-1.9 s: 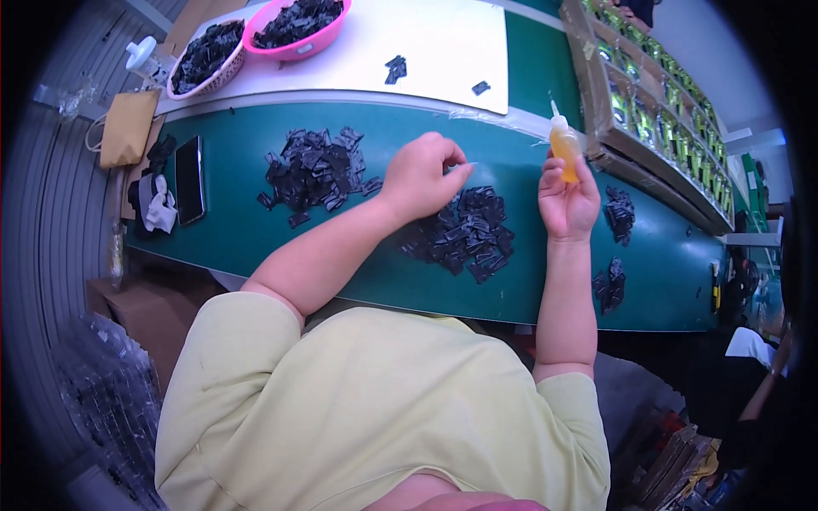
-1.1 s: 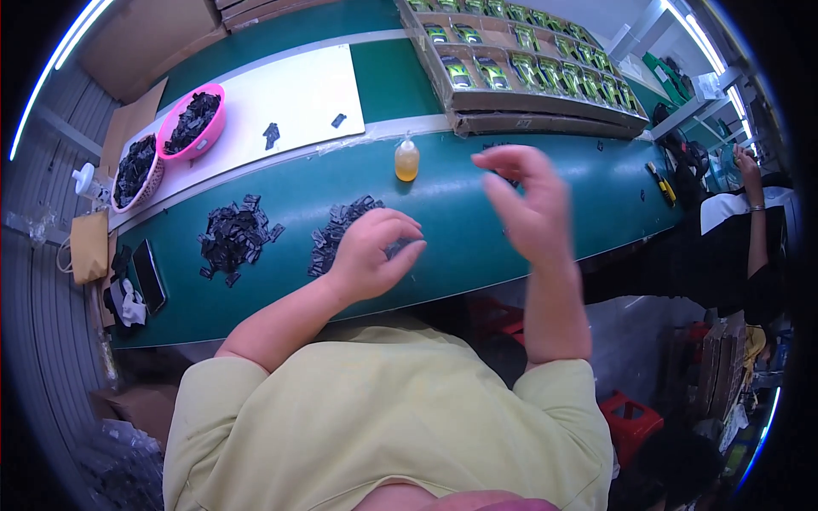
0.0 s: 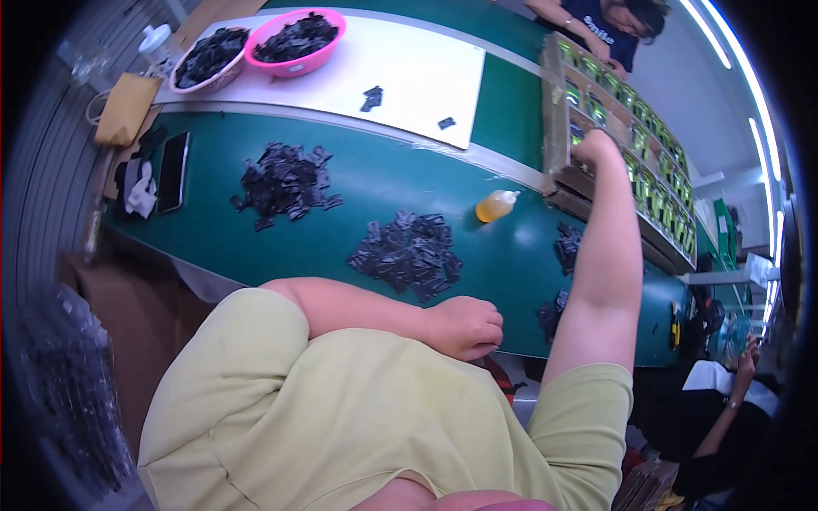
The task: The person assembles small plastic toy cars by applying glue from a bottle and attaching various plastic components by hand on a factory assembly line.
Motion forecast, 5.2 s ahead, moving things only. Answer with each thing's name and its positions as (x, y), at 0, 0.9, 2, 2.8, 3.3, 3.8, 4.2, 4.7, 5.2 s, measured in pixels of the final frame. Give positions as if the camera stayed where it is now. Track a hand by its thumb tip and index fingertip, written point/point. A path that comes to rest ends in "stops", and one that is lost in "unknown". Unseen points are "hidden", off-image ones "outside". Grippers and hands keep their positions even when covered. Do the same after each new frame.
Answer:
green toy car body: (576, 138) (507, 326) (506, 303) (502, 305) (505, 304) (504, 305) (502, 303) stops
small black plastic part: hidden hidden (557, 329) (514, 312) (531, 306) (534, 306) (512, 298) (505, 290) (505, 289)
left hand: (488, 350)/(488, 346) (502, 323)/(535, 298) (478, 305)/(489, 296) (476, 308)/(516, 290) (479, 308)/(513, 282) (485, 307)/(511, 285) (492, 284)/(502, 278) stops
right hand: (571, 155)/(583, 155) (519, 327)/(523, 303) (560, 330)/(566, 324) (511, 319)/(515, 304) (530, 312)/(533, 296) (530, 310)/(532, 299) (517, 303)/(520, 294) (515, 297)/(518, 293) (514, 296)/(515, 294)

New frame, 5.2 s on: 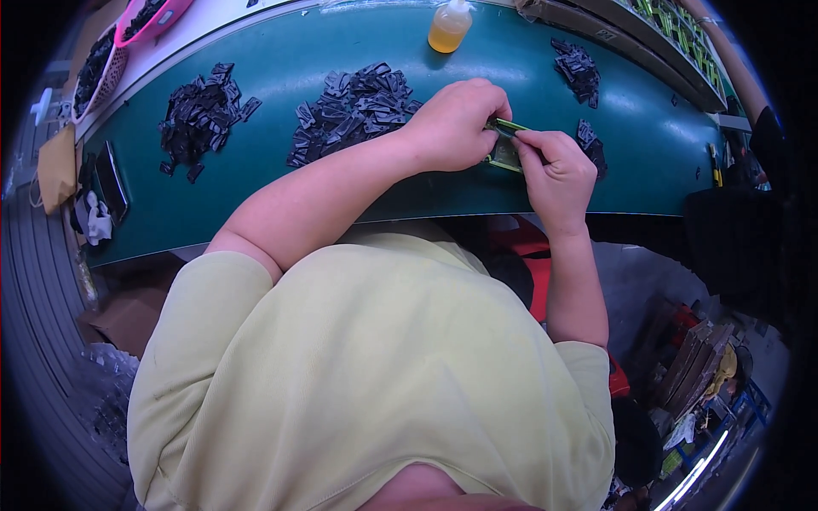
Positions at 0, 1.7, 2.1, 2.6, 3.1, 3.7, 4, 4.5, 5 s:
small black plastic part: hidden hidden hidden hidden (589, 97) (502, 159) (493, 161) stops
left hand: (491, 132)/(497, 118) (491, 129)/(498, 122) (490, 130)/(496, 126) (494, 142)/(505, 120) (478, 161)/(507, 119) (478, 157)/(531, 123) (477, 160)/(529, 130) (484, 166)/(501, 149) (483, 168)/(490, 160)
right hand: (522, 140)/(523, 136) (515, 142)/(524, 138) (514, 141)/(523, 139) (531, 140)/(534, 132) (587, 102)/(596, 106) (517, 169)/(512, 159) (513, 171)/(505, 163) (510, 177)/(506, 162) (515, 168)/(508, 163)

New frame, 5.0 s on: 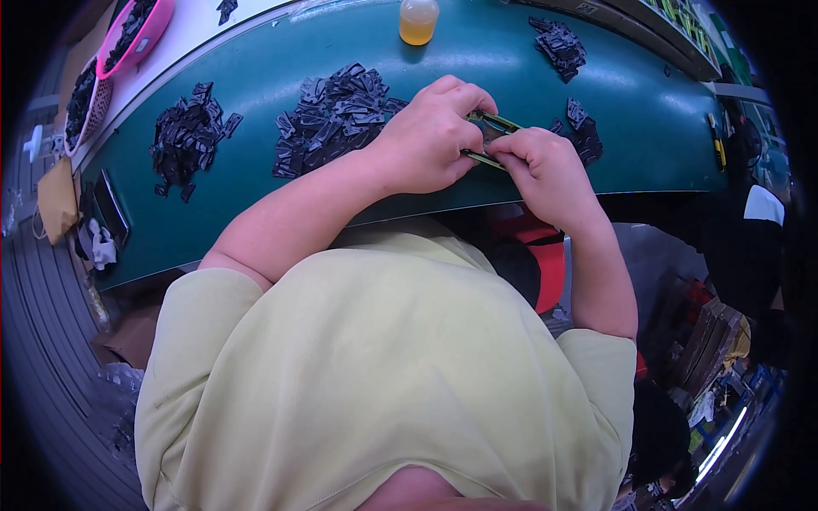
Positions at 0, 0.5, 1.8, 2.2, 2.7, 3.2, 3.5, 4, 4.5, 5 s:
green toy car body: (489, 138) (487, 140) (495, 139) (500, 190) (499, 191) (498, 192) (502, 115) (488, 110) stops
left hand: (471, 159)/(475, 150) (469, 160)/(473, 154) (499, 108)/(480, 107) (497, 117)/(482, 146) (488, 118)/(471, 147) (496, 121)/(474, 148) (468, 63)/(469, 102) (464, 68)/(442, 91) (468, 68)/(445, 96) (462, 63)/(445, 90)
right hand: (503, 155)/(496, 150) (492, 169)/(497, 162) (523, 151)/(522, 138) (521, 144)/(518, 131) (521, 152)/(513, 141) (501, 150)/(500, 143) (584, 113)/(575, 106) (472, 158)/(483, 149) (471, 150)/(479, 146) (479, 159)/(491, 156)

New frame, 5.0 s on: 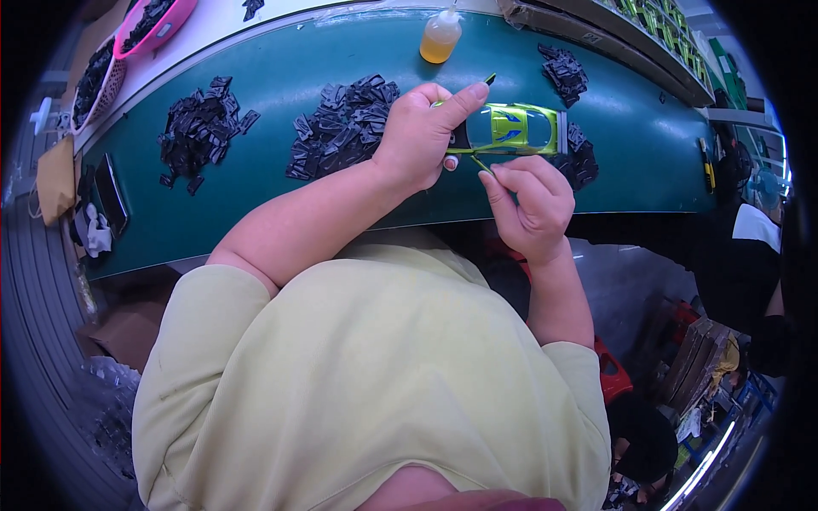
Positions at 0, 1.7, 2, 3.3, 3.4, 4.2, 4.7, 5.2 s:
green toy car body: (504, 130) (512, 165) (505, 141) (507, 142) (502, 140) (537, 110) outside outside
left hand: (480, 84)/(460, 108) (482, 131)/(450, 135) (480, 94)/(462, 117) (483, 98)/(467, 124) (473, 91)/(466, 124) (479, 115)/(467, 92) (498, 158)/(495, 136) (500, 166)/(499, 148)
right hand: (487, 175)/(500, 173) (471, 178)/(468, 196) (480, 188)/(481, 174) (482, 183)/(491, 173) (498, 177)/(510, 162) (587, 131)/(580, 111) outside outside

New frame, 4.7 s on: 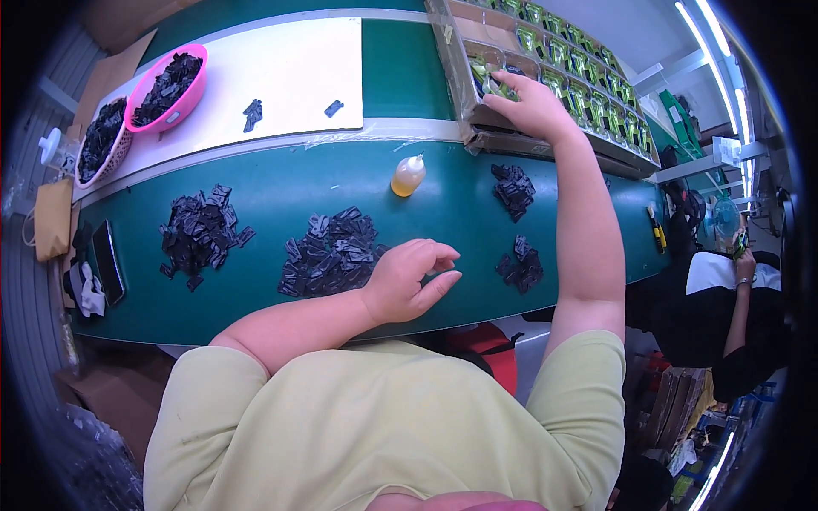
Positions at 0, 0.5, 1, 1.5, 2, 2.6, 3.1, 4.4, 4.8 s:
green toy car body: (522, 90) (524, 91) (471, 304) (450, 271) (452, 272) (454, 274) (449, 272) (436, 269) (441, 270)
small black plastic part: hidden hidden hidden hidden hidden (523, 237) (517, 228) (439, 250) (446, 249)
left hand: (454, 279)/(452, 260) (456, 285)/(456, 270) (446, 290)/(479, 265) (424, 283)/(433, 244) (443, 269)/(431, 239) (437, 260)/(433, 240) (427, 254)/(429, 242) stops
right hand: (497, 89)/(503, 69) (522, 90)/(539, 94) (478, 293)/(464, 285) (516, 248)/(525, 237) (518, 240)/(525, 230) (523, 237)/(523, 225) (519, 238)/(518, 224) (451, 255)/(452, 254) (461, 248)/(465, 241)

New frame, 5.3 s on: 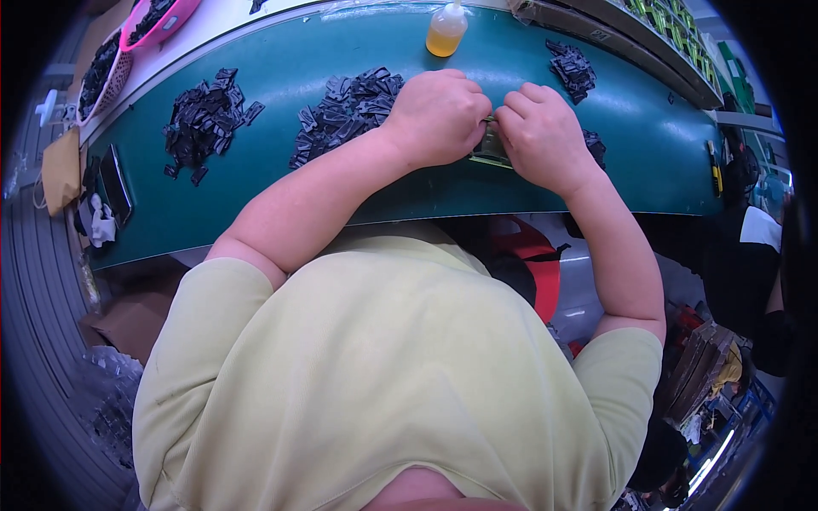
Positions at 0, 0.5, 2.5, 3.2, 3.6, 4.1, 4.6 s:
left hand: (476, 123)/(477, 114) (478, 125)/(479, 118) (470, 151)/(505, 117) (470, 151)/(506, 121) (471, 151)/(507, 121) (474, 151)/(490, 127) (475, 156)/(488, 142)
right hand: (502, 127)/(509, 124) (512, 133)/(511, 128) (508, 154)/(501, 148) (509, 163)/(499, 159) (509, 166)/(498, 160) (508, 168)/(501, 136) (508, 161)/(508, 149)

